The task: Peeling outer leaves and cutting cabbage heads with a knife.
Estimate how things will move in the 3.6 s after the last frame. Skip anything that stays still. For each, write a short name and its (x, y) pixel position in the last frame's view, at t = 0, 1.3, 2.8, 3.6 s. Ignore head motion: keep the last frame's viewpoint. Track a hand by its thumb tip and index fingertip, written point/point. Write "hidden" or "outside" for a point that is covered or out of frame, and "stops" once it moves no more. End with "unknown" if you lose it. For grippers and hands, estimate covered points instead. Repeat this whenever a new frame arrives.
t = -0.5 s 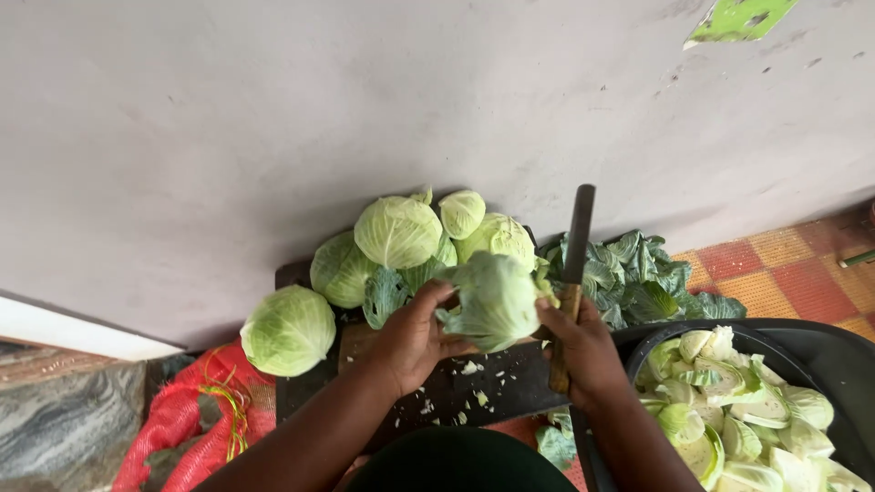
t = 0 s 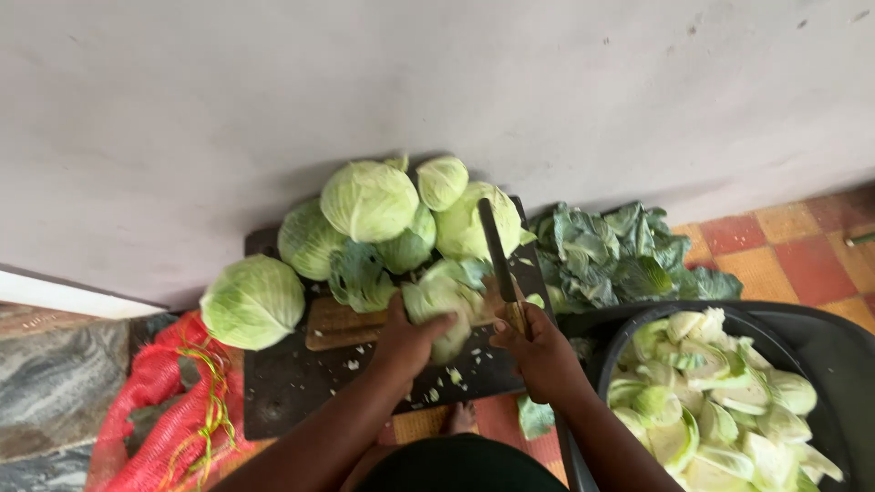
long knife with wooden handle: (505, 277) (475, 321) (615, 268) (588, 248)
green cabbage head: (443, 306) (442, 300) (503, 273) (534, 284)
left hand: (454, 317)/(417, 291) (459, 305)/(408, 281) (470, 252)/(499, 251) (517, 267)/(498, 246)
right hand: (497, 325)/(500, 321) (483, 353)/(491, 339) (600, 286)/(591, 286) (576, 275)/(563, 257)

